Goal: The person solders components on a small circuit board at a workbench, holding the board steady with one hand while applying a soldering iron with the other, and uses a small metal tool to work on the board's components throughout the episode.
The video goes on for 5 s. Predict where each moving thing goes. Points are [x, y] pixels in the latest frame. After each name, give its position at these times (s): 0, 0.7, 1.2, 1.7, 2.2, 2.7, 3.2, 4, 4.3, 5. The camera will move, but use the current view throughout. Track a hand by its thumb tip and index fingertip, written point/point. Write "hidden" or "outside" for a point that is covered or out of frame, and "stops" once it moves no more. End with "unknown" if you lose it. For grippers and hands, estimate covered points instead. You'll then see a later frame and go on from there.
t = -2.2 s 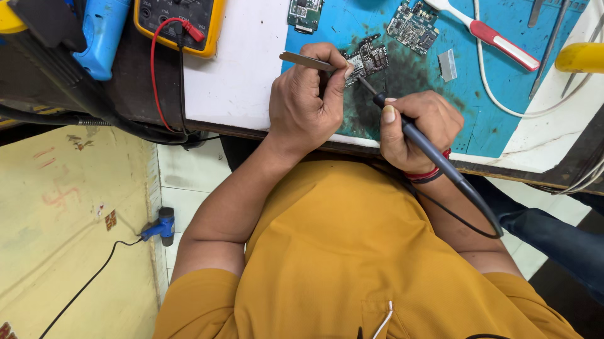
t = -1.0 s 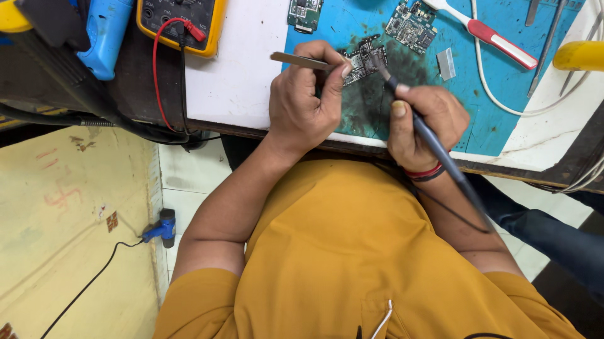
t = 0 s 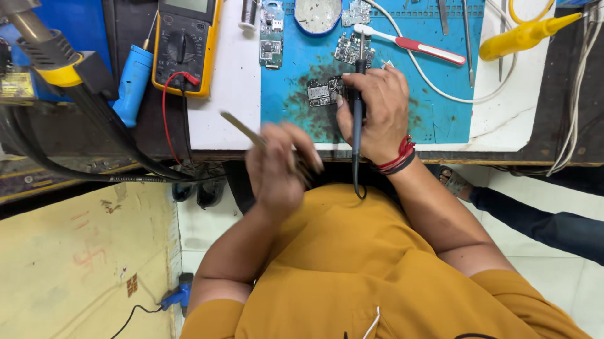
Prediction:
dark blue soldering iron: [359, 108] [355, 109] [347, 104] [366, 100] [402, 127] [399, 128] [397, 128] [394, 129] stops
metal tweezers: [264, 146] [268, 128] [271, 116] [260, 120] [280, 100] [286, 101] stops
left hand: [272, 141]/[293, 153] [433, 276]/[456, 302] [286, 110]/[301, 100] [277, 108]/[274, 92] [301, 95]/[302, 92] [307, 95]/[306, 94] stops
right hand: [341, 101]/[348, 77] [336, 98]/[345, 78] [334, 102]/[333, 73] [347, 94]/[369, 66] [353, 106]/[361, 105] [347, 107]/[356, 107] [346, 105]/[353, 108] [345, 107]/[352, 109] stops

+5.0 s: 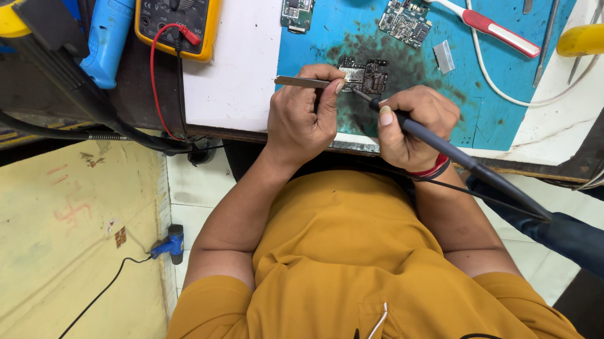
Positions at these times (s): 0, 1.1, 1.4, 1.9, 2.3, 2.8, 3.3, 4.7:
dark blue soldering iron: [439, 144] [414, 138] [385, 124] [415, 148] [421, 149] [423, 150] [421, 148] [425, 151]
right hand: [382, 105]/[391, 108] [388, 97]/[389, 83] [373, 92]/[369, 73] [387, 110]/[399, 105] [389, 113]/[399, 112] stops

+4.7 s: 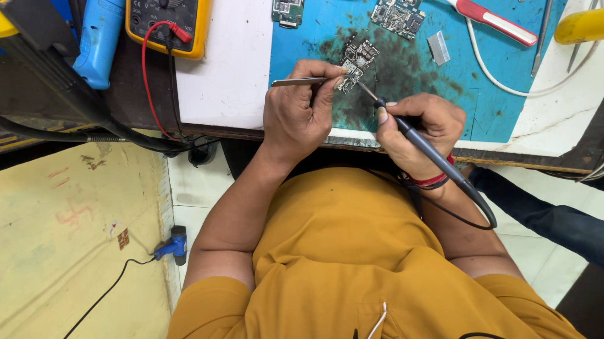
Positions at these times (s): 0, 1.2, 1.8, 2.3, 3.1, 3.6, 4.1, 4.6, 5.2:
dark blue soldering iron: [421, 144] [416, 145] [414, 140] [415, 142] [416, 143] [424, 138] [421, 130] [411, 129] [410, 131]
metal tweezers: [311, 80] [311, 80] [311, 81] [311, 80] [311, 81] [303, 64] [303, 72] outside [288, 36]
left hand: [339, 76]/[336, 70] [339, 76]/[336, 70] [338, 75]/[336, 71] [339, 75]/[336, 69] [340, 77]/[337, 71] [335, 62]/[330, 57] [337, 67]/[333, 59] outside/[320, 7] outside/[309, 26]
right hand: [382, 110]/[392, 109] [382, 110]/[393, 109] [385, 107]/[394, 106] [384, 108]/[394, 107] [384, 111]/[393, 111] [390, 99]/[400, 90] [387, 98]/[401, 89] [379, 99]/[398, 90] [378, 102]/[397, 93]

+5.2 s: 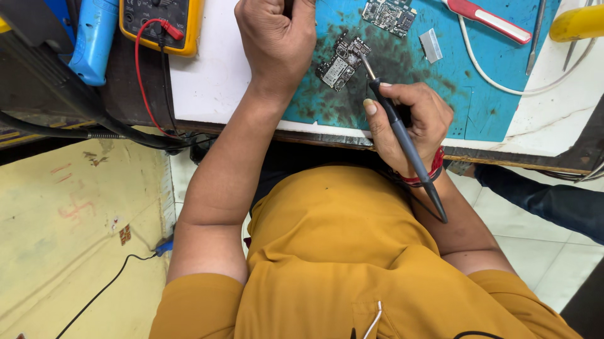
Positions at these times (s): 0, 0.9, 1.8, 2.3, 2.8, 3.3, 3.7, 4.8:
dark blue soldering iron: [399, 129] [427, 136] [420, 136] [414, 130] [411, 144] stops
metal tweezers: [277, 34] [299, 84] stops
left hand: outside/[299, 24] [330, 76]/[323, 71] [338, 79]/[331, 75] [333, 78]/[327, 72] stops
right hand: [368, 99]/[386, 90] [389, 97]/[397, 94] [381, 98]/[387, 98] [377, 101]/[391, 93] [379, 105]/[385, 105] stops

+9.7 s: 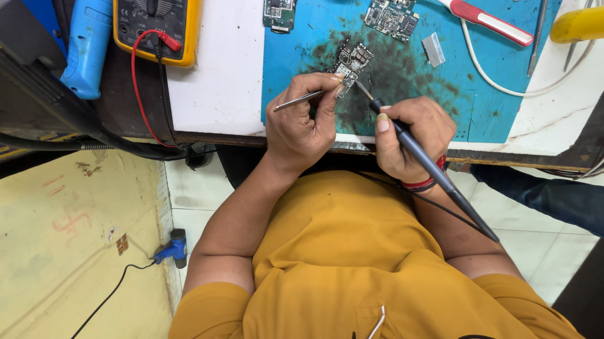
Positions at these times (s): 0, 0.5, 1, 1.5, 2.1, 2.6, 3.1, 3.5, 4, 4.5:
dark blue soldering iron: [417, 151] [418, 150] [418, 150] [418, 149] [422, 149] [434, 150] [438, 143] [435, 143] stops
right hand: [384, 113]/[391, 112] [381, 114]/[390, 112] [381, 113]/[390, 113] [382, 113]/[390, 112] [387, 112]/[399, 107] stops

